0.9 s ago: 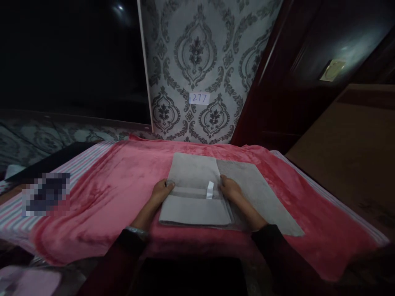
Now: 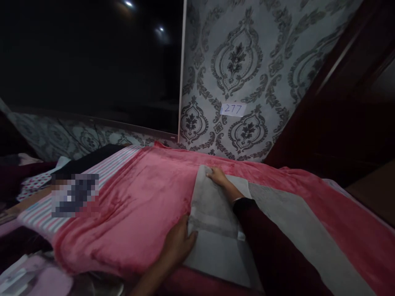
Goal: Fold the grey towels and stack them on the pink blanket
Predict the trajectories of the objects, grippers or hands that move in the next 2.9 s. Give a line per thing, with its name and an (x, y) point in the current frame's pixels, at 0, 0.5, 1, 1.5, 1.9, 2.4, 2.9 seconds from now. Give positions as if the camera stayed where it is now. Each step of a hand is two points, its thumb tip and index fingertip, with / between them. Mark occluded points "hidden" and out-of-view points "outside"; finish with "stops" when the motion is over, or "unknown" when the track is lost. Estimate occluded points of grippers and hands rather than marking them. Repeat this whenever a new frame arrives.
folded grey towel with white label: (218, 220) (192, 203) (185, 204) (179, 202) (181, 201) (181, 203) (182, 207)
left hand: (194, 233)/(195, 221) (164, 210)/(166, 203) (167, 212)/(168, 195) (216, 256)/(219, 230) (218, 261)/(221, 236) (213, 259)/(223, 243) (201, 236)/(206, 211)
right hand: (207, 175)/(207, 171) (195, 151)/(196, 147) (203, 175)/(205, 167) (213, 172)/(214, 171) (215, 172)/(215, 171) (200, 182)/(201, 173) (191, 178)/(188, 169)

